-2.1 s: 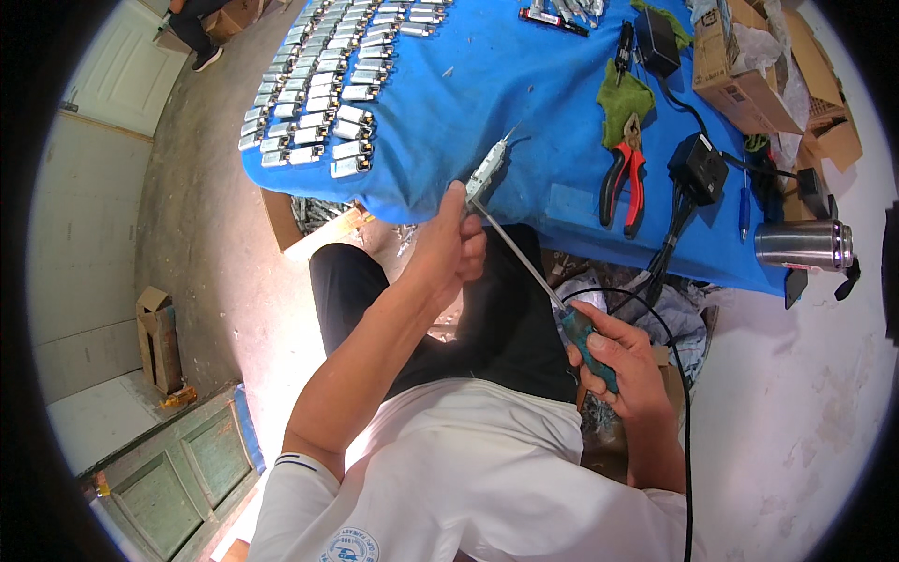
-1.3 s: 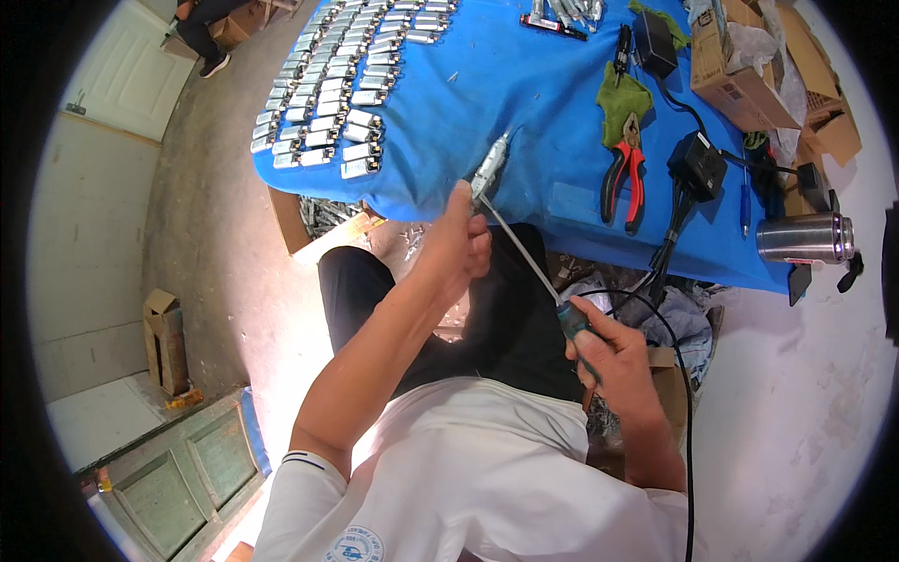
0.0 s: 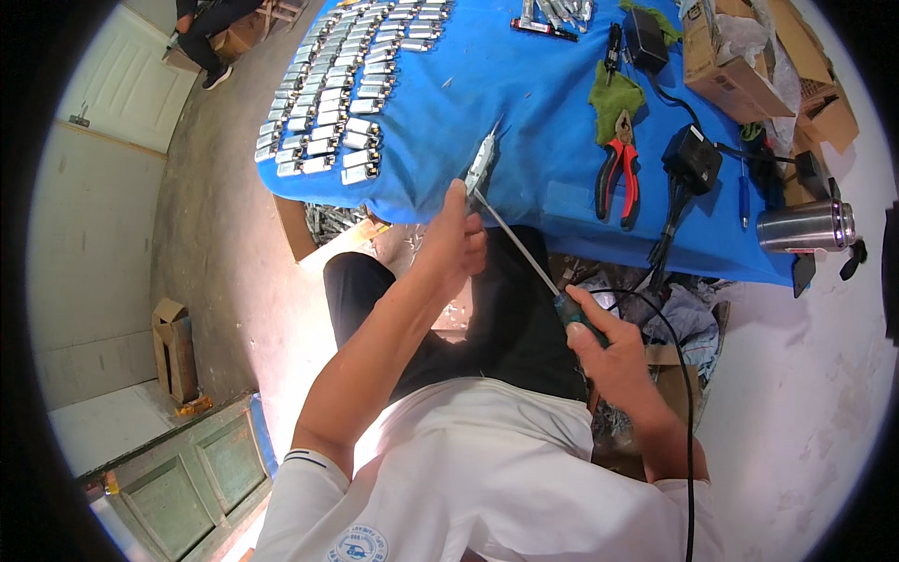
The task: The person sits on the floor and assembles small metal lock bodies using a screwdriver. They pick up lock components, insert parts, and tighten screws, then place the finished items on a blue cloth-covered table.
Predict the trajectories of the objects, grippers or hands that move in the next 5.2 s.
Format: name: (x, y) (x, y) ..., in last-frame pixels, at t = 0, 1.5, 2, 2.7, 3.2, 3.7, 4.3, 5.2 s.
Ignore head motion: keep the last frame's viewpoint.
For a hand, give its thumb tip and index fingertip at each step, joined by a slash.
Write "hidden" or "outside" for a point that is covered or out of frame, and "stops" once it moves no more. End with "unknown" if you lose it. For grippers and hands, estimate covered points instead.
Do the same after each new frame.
long screwdriver with green handle: (546, 280) (552, 274) (551, 275) (550, 265) (553, 265) (550, 273) (560, 262) (554, 262)
right hand: (574, 331)/(575, 291) (580, 323)/(581, 286) (594, 310)/(574, 292) (587, 306)/(575, 281) (587, 304)/(576, 272) (582, 324)/(580, 282) (595, 320)/(591, 284) (589, 313)/(583, 277)

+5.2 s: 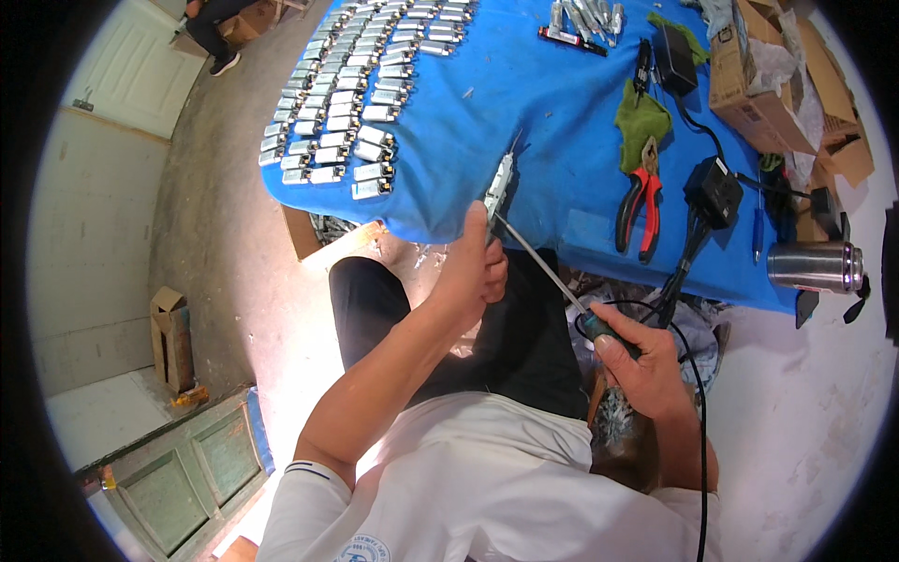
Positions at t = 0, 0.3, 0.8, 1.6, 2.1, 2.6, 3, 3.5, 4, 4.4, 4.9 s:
long screwdriver with green handle: (569, 292) (569, 292) (576, 292) (580, 304) (581, 215) (546, 211) (543, 219) (497, 211) (473, 236) (462, 299) (523, 241)
silver metal lock body: (494, 200) (496, 199) (499, 199) (494, 201) (499, 244) (510, 291) (513, 295) (502, 290) (499, 307) (530, 338) (521, 307)
left hand: (480, 202)/(476, 260) (476, 202)/(473, 258) (479, 201)/(471, 258) (473, 203)/(473, 256) (474, 251)/(461, 311) (471, 285)/(482, 357) (486, 294)/(491, 359) (487, 283)/(522, 314) (478, 267)/(506, 295) (447, 267)/(469, 305) (452, 284)/(460, 325)
right hand: (601, 347)/(597, 309) (598, 346)/(599, 309) (601, 345)/(601, 308) (610, 350)/(614, 315) (555, 269)/(555, 255) (509, 280)/(530, 259) (507, 286)/(529, 265) (490, 290)/(509, 258) (489, 311)/(499, 278) (521, 347)/(519, 307) (542, 301)/(539, 282)

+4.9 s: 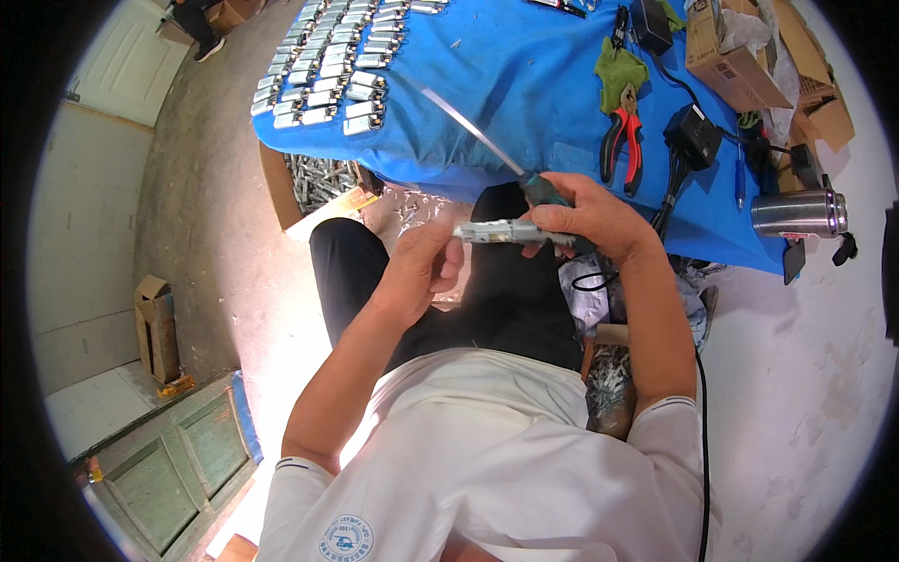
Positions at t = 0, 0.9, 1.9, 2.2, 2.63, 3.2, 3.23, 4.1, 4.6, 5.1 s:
long screwdriver with green handle: (511, 164) (513, 118) (591, 217) (591, 208) (590, 202) (586, 164) (586, 163) (580, 125) (589, 111) (583, 133)
silver metal lock body: (511, 232) (509, 213) (480, 145) (481, 145) (482, 146) (481, 143) (481, 143) (488, 145) stops
left hand: (441, 213)/(450, 256) (477, 200)/(488, 243) (467, 142)/(463, 189) (467, 143)/(462, 191) (470, 142)/(463, 190) (475, 136)/(467, 188) (475, 136)/(468, 188) (481, 137)/(481, 193) stops
right hand: (533, 218)/(528, 210) (560, 192)/(552, 173) (634, 279)/(634, 241) (634, 267)/(632, 230) (634, 259)/(630, 223) (652, 206)/(630, 167) (651, 201)/(628, 162) (638, 135)/(623, 114) (650, 102)/(634, 91) (656, 162)/(624, 134)

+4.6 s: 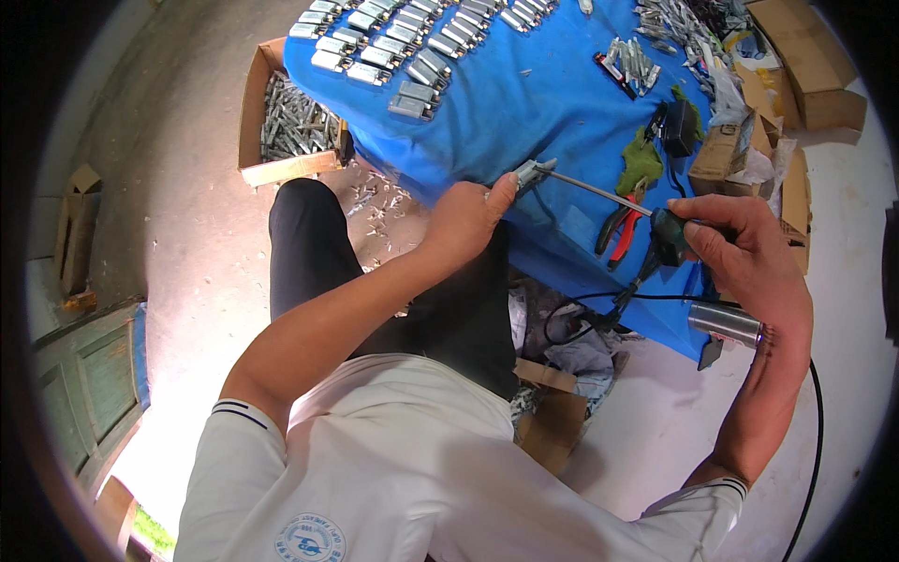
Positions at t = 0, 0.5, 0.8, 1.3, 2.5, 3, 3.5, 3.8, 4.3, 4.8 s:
long screwdriver with green handle: (639, 209) (629, 226) (632, 221) (640, 234) (619, 272) (609, 272) (602, 279) (596, 288) (620, 253) (563, 191)
silver metal lock body: (515, 184) (515, 184) (515, 182) (517, 186) (515, 185) (516, 186) (513, 195) (517, 198) (516, 196) (514, 220)
left hand: (515, 177)/(483, 225) (515, 178)/(480, 224) (515, 179)/(484, 222) (516, 183)/(480, 227) (495, 176)/(484, 229) (501, 179)/(487, 227) (493, 176)/(487, 226) (501, 183)/(485, 229) (496, 183)/(485, 230) (499, 215)/(514, 240)
right hand: (691, 230)/(679, 211) (673, 272)/(662, 244) (677, 254)/(667, 236) (674, 268)/(673, 245) (655, 312)/(655, 285) (643, 314)/(645, 288) (634, 326)/(635, 301) (627, 331)/(630, 307) (615, 309)/(621, 287) (526, 238)/(535, 230)

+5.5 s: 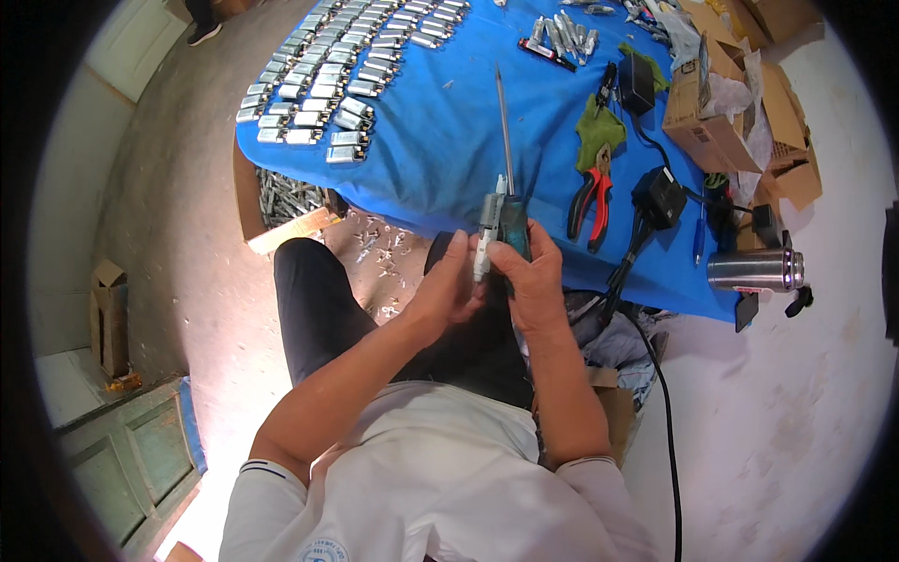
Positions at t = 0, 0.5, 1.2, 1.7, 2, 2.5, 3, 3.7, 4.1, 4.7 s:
long screwdriver with green handle: (510, 177) (455, 216) (476, 170) (563, 190) (566, 281) (574, 284) (579, 286) (569, 284) (580, 279) (570, 289)
silver metal lock body: (487, 233) (485, 291) (492, 252) (474, 202) (477, 207) (477, 215) stops
left hand: (460, 230)/(478, 277) (418, 218)/(439, 272) (450, 225)/(446, 269) (442, 187)/(444, 232) (441, 189)/(445, 242) (445, 193)/(444, 243) (448, 200)/(451, 244) (451, 200)/(456, 244) (447, 197)/(450, 240) (438, 196)/(447, 240)
right hand: (493, 243)/(494, 226) (501, 287)/(481, 274) (517, 219)/(506, 208) (578, 250)/(579, 225) (594, 332)/(596, 292) (613, 335)/(612, 299) (621, 340)/(614, 302) (607, 337)/(600, 300) (617, 326)/(612, 290) (606, 327)/(603, 297)

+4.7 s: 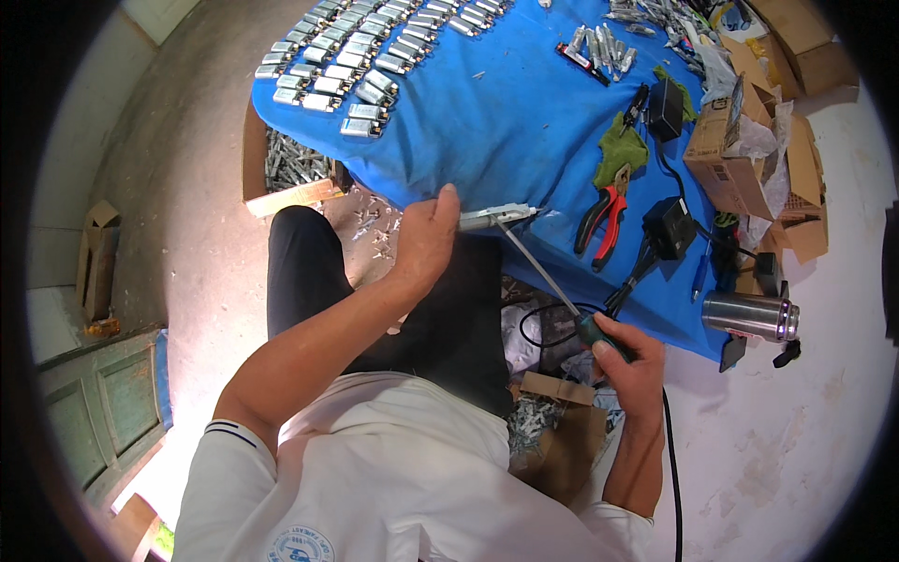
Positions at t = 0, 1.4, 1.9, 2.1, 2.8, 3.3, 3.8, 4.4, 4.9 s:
long screwdriver with green handle: (569, 303) (569, 289) (571, 291) (567, 293) (564, 289) (565, 266) (564, 265) (557, 270) (552, 267)
silver metal lock body: (487, 218) (481, 209) (484, 212) (484, 213) (482, 207) (482, 182) (479, 185) (482, 192) (474, 191)
left hand: (449, 187)/(450, 234) (439, 176)/(449, 224) (445, 178)/(450, 229) (446, 178)/(450, 229) (445, 179)/(449, 234) (460, 175)/(446, 224) (449, 175)/(451, 228) (455, 173)/(440, 217) (446, 172)/(430, 217)
right hand: (599, 348)/(600, 317) (601, 335)/(603, 302) (604, 342)/(604, 309) (602, 342)/(603, 308) (600, 344)/(601, 307) (597, 322)/(598, 288) (595, 312)/(597, 283) (590, 313)/(593, 286) (590, 301)/(582, 280)

